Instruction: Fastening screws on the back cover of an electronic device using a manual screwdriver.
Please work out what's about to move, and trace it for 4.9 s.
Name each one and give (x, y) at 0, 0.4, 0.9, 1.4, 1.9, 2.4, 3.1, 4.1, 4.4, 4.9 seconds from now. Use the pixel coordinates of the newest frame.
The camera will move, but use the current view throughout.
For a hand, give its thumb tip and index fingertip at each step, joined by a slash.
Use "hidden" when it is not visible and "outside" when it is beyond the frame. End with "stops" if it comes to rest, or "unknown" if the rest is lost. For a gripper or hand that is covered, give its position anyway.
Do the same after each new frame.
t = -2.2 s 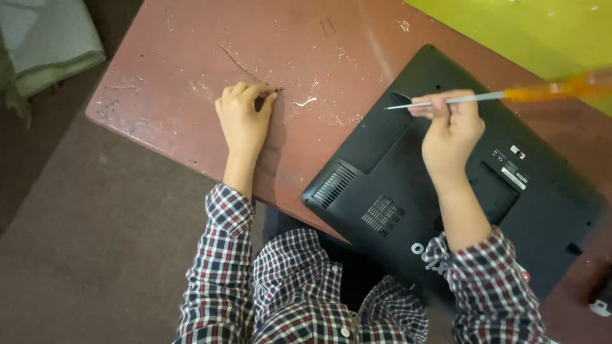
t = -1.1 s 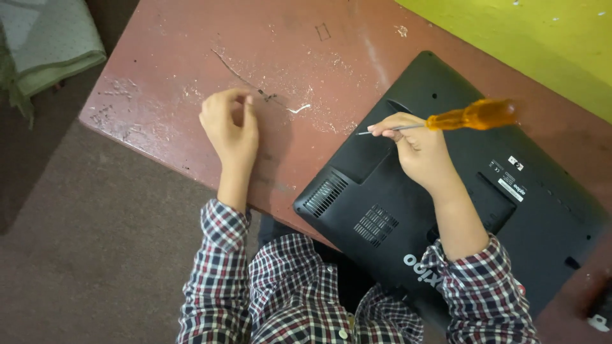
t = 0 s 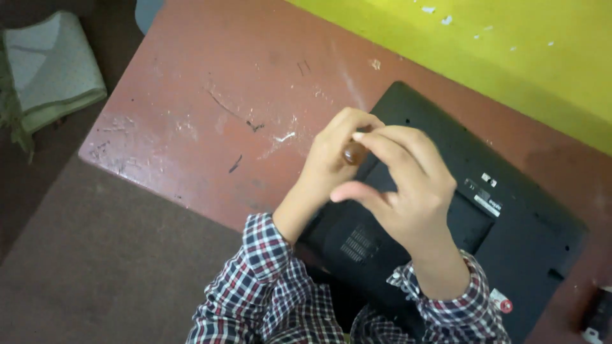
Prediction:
orange-handled screwdriver: (354, 153) (389, 127) (387, 134) (395, 149) (385, 131) (389, 135) (386, 137) (381, 140) (381, 143) (382, 136)
left hand: (369, 137)/(378, 129) (360, 139)/(370, 143) (358, 149)/(369, 139) (363, 157)/(360, 151) (355, 151)/(363, 151) (354, 148)/(358, 151) (354, 148)/(357, 153) (352, 150)/(353, 152) (356, 161)/(347, 154) (356, 155)/(360, 154)
right hand: (342, 185)/(365, 137) (433, 113)/(435, 73) (427, 128)/(446, 84) (391, 138)/(450, 81) (411, 147)/(437, 107) (417, 131)/(432, 102) (419, 130)/(429, 105) (399, 145)/(416, 114) (425, 143)/(417, 99) (429, 125)/(429, 103)

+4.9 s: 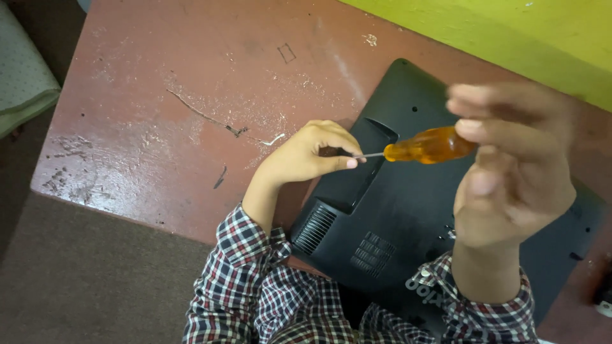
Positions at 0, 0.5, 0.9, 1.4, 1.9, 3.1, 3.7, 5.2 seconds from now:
orange-handled screwdriver: (396, 152) (399, 155) (398, 141) (406, 159) (402, 148) (401, 165) (416, 99) (456, 82)
left hand: (361, 166)/(365, 162) (362, 166)/(353, 161) (362, 169)/(360, 159) (367, 171)/(354, 163) (355, 157)/(359, 161) (361, 173)/(347, 161) (336, 157)/(335, 150) (222, 129)/(215, 128)
right hand: (470, 157)/(468, 126) (432, 165)/(456, 102) (438, 145)/(468, 105) (409, 153)/(469, 105) (421, 155)/(445, 101) (383, 178)/(401, 115) (387, 119)/(380, 121) (429, 97)/(418, 98)

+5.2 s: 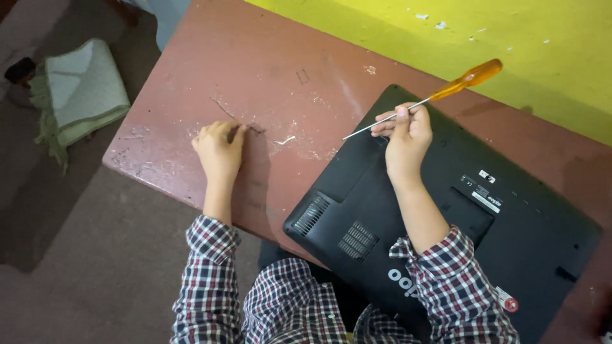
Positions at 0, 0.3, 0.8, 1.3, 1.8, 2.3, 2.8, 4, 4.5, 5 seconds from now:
black Axioo monitor: (440, 215) (440, 215) (430, 219) (433, 219) (422, 195) (439, 203) (437, 170) (442, 146) stops
orange-handled screwdriver: (428, 98) (429, 102) (552, 253) (469, 343) (573, 250) (550, 272) (540, 215) (361, 195) (344, 194) (341, 212)
left hand: (245, 131)/(240, 129) (252, 132)/(249, 129) (340, 180)/(347, 160) (331, 214)/(334, 204) (364, 305)/(369, 269) (368, 304)/(391, 292) (400, 278)/(394, 249) (307, 241)/(315, 229) (323, 200)/(320, 203) (325, 205)/(335, 200)
right hand: (408, 110)/(399, 111) (410, 109)/(401, 109) (503, 205)/(498, 205) (475, 335)/(466, 297) (576, 230)/(581, 214) (562, 256)/(544, 233) (539, 198)/(526, 181) (332, 196)/(337, 201) (341, 199)/(323, 171) (346, 229)/(352, 187)

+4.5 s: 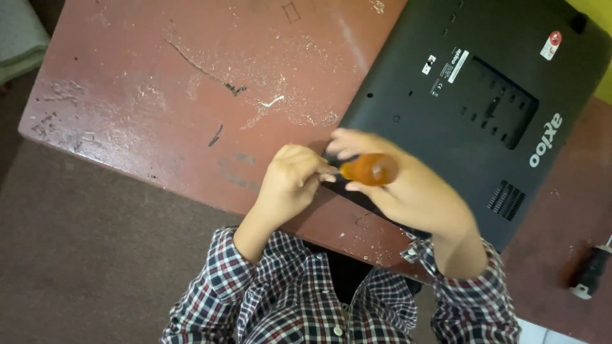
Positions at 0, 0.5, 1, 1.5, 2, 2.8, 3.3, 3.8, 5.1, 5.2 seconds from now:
black Axioo monitor: (467, 107) (467, 107) (467, 107) (467, 107) (467, 107) (467, 107) (467, 107) (467, 107) (486, 127) (487, 125)
orange-handled screwdriver: (354, 170) (360, 201) (362, 194) (360, 195) (372, 190) (364, 192) (417, 194) (490, 206) (535, 198) (575, 126)
left hand: (324, 173)/(322, 178) (330, 183)/(342, 176) (333, 184)/(346, 176) (343, 189)/(334, 174) (337, 179)/(341, 174) (335, 172)/(331, 173) (299, 164)/(302, 152) (236, 104)/(234, 105) (353, 204)/(332, 166) (356, 214)/(337, 175)
right hand: (356, 181)/(334, 146) (385, 238)/(396, 183) (388, 225)/(387, 202) (384, 238)/(397, 181) (373, 225)/(421, 163) (345, 217)/(396, 161) (435, 204)/(486, 174) (539, 220)/(570, 210) (557, 128)/(560, 104) (555, 131)/(554, 104)

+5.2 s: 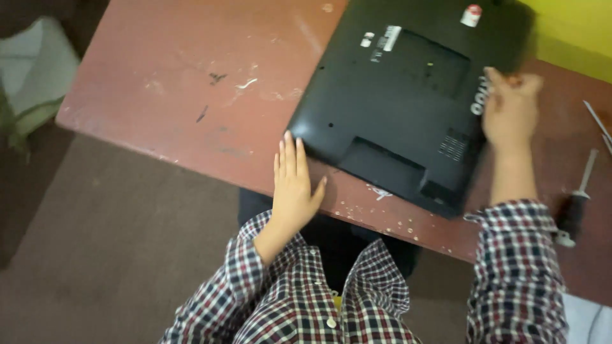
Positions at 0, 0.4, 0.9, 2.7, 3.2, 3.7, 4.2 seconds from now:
black Axioo monitor: (413, 78) (414, 76) (431, 89) hidden (379, 89) (371, 119) (368, 110)
orange-handled screwdriver: (512, 86) (528, 145) (500, 199) hidden outside (398, 11) hidden
black Axioo front bezel: hidden hidden hidden (592, 74) (374, 102) (368, 129) (365, 116)
left hand: (325, 179)/(301, 141) (357, 211)/(361, 182) (338, 202)/(323, 121) unknown
right hand: (497, 94)/(489, 71) (477, 101)/(461, 73) (463, 141)/(450, 115) unknown

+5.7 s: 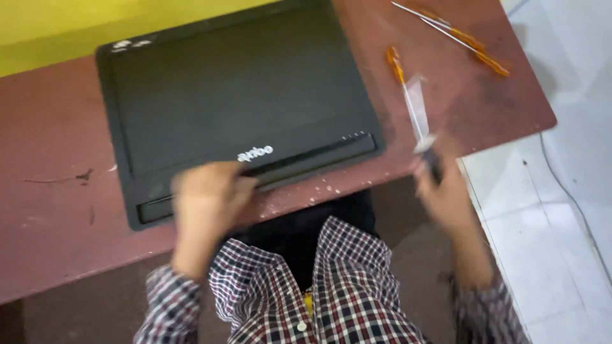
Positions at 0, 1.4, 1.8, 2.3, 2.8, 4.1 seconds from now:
black-handled screwdriver: (426, 145) (378, 211) (366, 209) (337, 234) (312, 231) (428, 119)
left hand: (246, 182)/(237, 168) (292, 183)/(288, 175) (293, 185)/(289, 177) (238, 204)/(237, 195) (248, 196)/(245, 192) (231, 198)/(227, 194)
right hand: (423, 167)/(433, 151) (382, 227)/(382, 201) (365, 224)/(370, 200) (356, 249)/(350, 224) (328, 250)/(321, 222) (414, 127)/(414, 135)

